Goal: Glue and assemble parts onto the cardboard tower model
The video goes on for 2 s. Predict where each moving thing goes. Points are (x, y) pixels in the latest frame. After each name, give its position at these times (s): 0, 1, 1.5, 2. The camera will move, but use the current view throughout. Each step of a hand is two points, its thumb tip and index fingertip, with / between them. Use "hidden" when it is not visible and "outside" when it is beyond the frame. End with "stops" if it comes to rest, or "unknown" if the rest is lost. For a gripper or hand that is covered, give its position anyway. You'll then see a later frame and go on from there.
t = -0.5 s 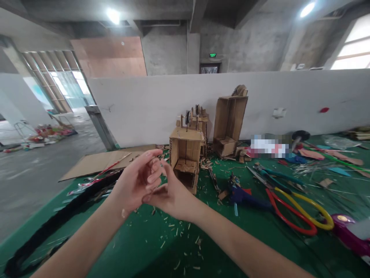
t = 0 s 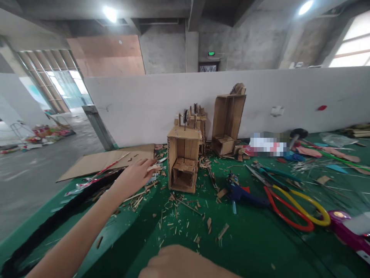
left hand: (154, 169)/(157, 164) (151, 158)/(155, 153) (153, 204)/(161, 202) (177, 159)/(169, 145)
right hand: outside (175, 263)/(178, 262) (254, 146)/(245, 150) (194, 168)/(197, 173)

